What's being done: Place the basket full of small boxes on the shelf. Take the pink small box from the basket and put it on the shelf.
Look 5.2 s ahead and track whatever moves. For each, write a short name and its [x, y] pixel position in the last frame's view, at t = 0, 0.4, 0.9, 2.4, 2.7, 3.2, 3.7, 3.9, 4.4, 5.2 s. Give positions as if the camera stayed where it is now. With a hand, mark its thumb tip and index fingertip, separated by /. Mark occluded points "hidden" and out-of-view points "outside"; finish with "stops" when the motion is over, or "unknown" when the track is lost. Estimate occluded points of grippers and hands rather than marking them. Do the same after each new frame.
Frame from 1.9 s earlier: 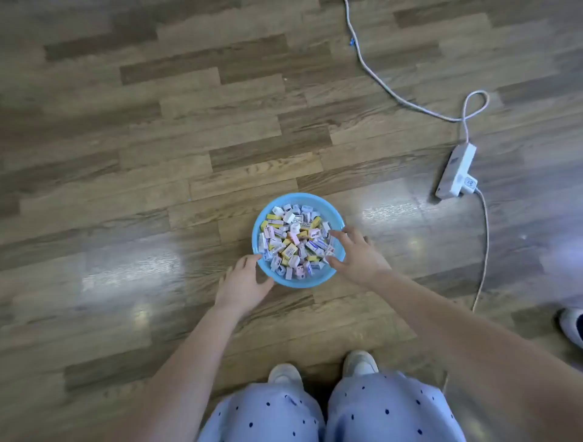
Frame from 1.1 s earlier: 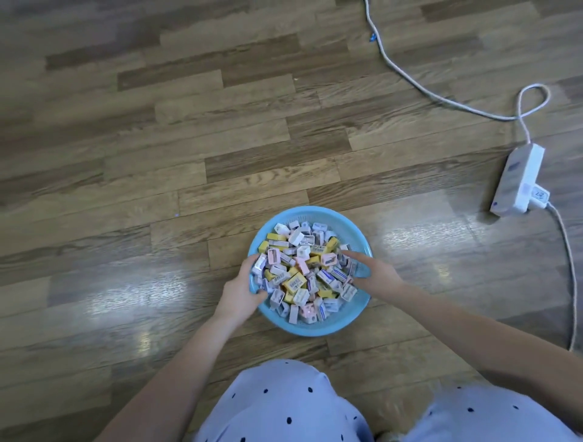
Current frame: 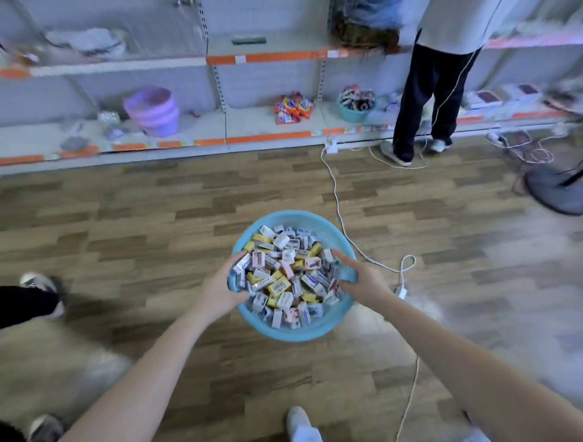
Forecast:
blue plastic basket of small boxes: [293, 275] [282, 233] [278, 125] outside outside outside outside stops
small pink box: [288, 256] [276, 215] [273, 111] outside outside outside outside outside outside outside
small pink box: [312, 263] [300, 223] [293, 119] outside outside outside stops
small pink box: [258, 261] [248, 217] [249, 113] outside outside outside outside stops
small pink box: [288, 271] [276, 228] [272, 124] hidden hidden hidden hidden hidden hidden hidden
left hand: [252, 294]/[247, 254] [237, 246]/[235, 208] [242, 135]/[239, 107] outside outside outside outside outside outside outside
right hand: [341, 282]/[332, 248] [327, 241]/[319, 210] [317, 134]/[304, 113] outside outside outside outside outside outside outside

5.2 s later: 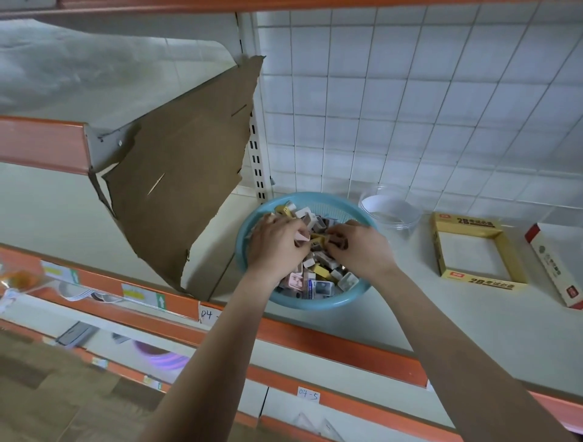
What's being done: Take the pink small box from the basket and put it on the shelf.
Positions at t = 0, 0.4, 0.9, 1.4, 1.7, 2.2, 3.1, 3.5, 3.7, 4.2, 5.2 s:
small pink box: [302, 238] [306, 226] [412, 253] [405, 281] [394, 281] [377, 301] stops
small pink box: [335, 240] [349, 224] [449, 253] [439, 291] [429, 297] [397, 303] stops
small pink box: [270, 220] [270, 220] [270, 220] [270, 220] [270, 220] [270, 220] [262, 217] [262, 215] [260, 216] [259, 215] [395, 236]
small white box: hidden hidden hidden hidden hidden hidden hidden hidden [301, 219] [304, 219] [443, 247]
left hand: [306, 239]/[307, 232] [312, 234]/[310, 216] [415, 267]/[417, 252] [404, 292]/[413, 280] [389, 287]/[402, 282] [390, 278]/[407, 255] [258, 224]/[256, 201] [254, 220]/[262, 200] [253, 221]/[259, 201] [259, 218]/[257, 201] [389, 249]/[399, 226]
right hand: [329, 237]/[325, 227] [345, 228]/[339, 216] [446, 260]/[435, 241] [437, 299]/[431, 281] [429, 306]/[425, 288] [435, 296]/[425, 275] [329, 233]/[315, 219] [308, 220]/[299, 199] [305, 227]/[297, 204] [302, 221]/[301, 211] [435, 253]/[436, 242]

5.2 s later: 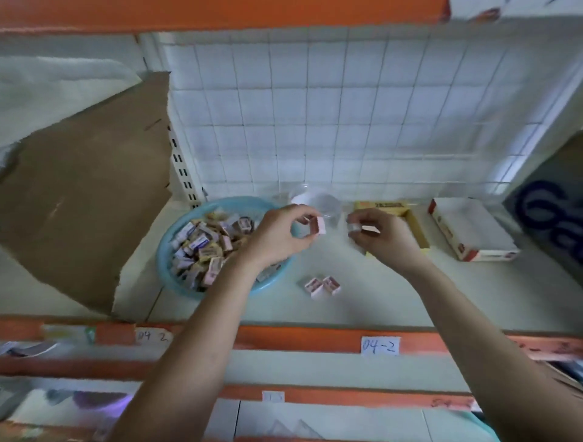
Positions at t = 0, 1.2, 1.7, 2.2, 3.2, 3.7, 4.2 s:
small pink box: [318, 225] [325, 269] stops
small white box: [354, 227] hidden hidden hidden hidden [342, 266] [342, 266]
small pink box: [226, 243] [226, 243] [226, 243] [226, 243] [225, 242] [226, 213] [319, 240]
small white box: hidden hidden hidden hidden [238, 218] [271, 204] [350, 235]
left hand: [313, 237]/[318, 215] [270, 243]/[276, 217] [195, 243]/[191, 215] [197, 239]/[196, 216] [230, 247]/[229, 235] [232, 221]/[227, 204] [318, 250]/[327, 225]
right hand: [351, 234]/[348, 224] [311, 239]/[303, 227] [256, 230]/[247, 218] [231, 227]/[224, 214] [237, 215]/[235, 212] [261, 205]/[263, 202] [343, 240]/[339, 231]

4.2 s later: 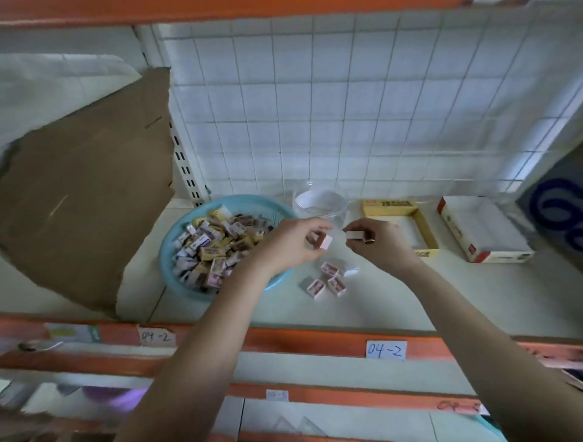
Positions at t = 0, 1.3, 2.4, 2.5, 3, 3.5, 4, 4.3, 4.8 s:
small pink box: [323, 241] [306, 275] stops
small white box: [355, 235] [331, 309] stops
small pale pink box: hidden hidden hidden hidden hidden [223, 210] [224, 209] [228, 200] [312, 234]
small white box with dark label: hidden hidden hidden hidden hidden [269, 217] [271, 218] [279, 210] [355, 231]
left hand: [322, 251]/[332, 226] [227, 252]/[227, 227] [203, 243]/[203, 223] [203, 242]/[204, 223] [223, 210]/[220, 196] [225, 210]/[225, 200] [226, 211]/[225, 199] [233, 208]/[230, 194] [315, 242]/[324, 221]
right hand: [348, 241]/[344, 231] [279, 236]/[264, 227] [260, 234]/[248, 224] [262, 228]/[248, 215] [259, 222]/[254, 206] [264, 220]/[259, 205] [265, 220]/[260, 206] [270, 213]/[264, 197] [351, 238]/[354, 216]

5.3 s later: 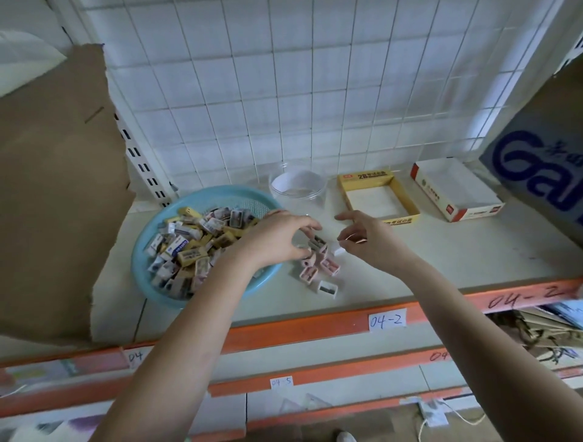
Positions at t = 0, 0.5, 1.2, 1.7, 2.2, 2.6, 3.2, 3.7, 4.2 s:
small pale pink box: [307, 233] [293, 250] stops
small pink box: [204, 284] [204, 284] [204, 284] [200, 281] [178, 255] [165, 259] [231, 227] [314, 240] [281, 291]
small white box: hidden hidden hidden hidden hidden [197, 271] [282, 200] [340, 228] [334, 253]
left hand: [311, 249]/[322, 225] [237, 219]/[241, 198] [204, 273]/[203, 248] [197, 281]/[197, 267] [177, 263]/[171, 248] [165, 264]/[164, 247] [232, 240]/[231, 216] [310, 250]/[315, 230] [266, 233]/[270, 212]
right hand: [341, 241]/[335, 218] [303, 217]/[291, 208] [221, 257]/[209, 246] [214, 267]/[194, 254] [206, 267]/[190, 259] [194, 270]/[196, 271] [281, 201]/[273, 196] [340, 226]/[336, 214] [322, 225]/[308, 219]

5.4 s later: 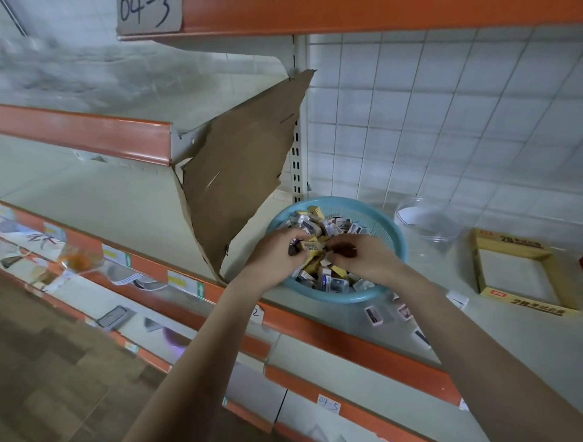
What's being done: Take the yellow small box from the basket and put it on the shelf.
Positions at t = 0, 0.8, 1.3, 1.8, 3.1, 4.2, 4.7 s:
small yellow box: [312, 246] [312, 246] [396, 235] [562, 323] [542, 345] stops
small blue and white box: hidden [349, 246] [452, 248] outside outside hidden hidden
left hand: [307, 250]/[310, 234] [315, 249]/[310, 237] [398, 244]/[396, 230] [556, 330]/[560, 313] [388, 259]/[396, 241] [338, 246]/[348, 230] [340, 232]/[342, 222]
right hand: [326, 255]/[321, 244] [335, 252]/[334, 233] [442, 263]/[435, 235] outside [439, 259]/[432, 243] [356, 264]/[345, 251] [359, 258]/[356, 257]

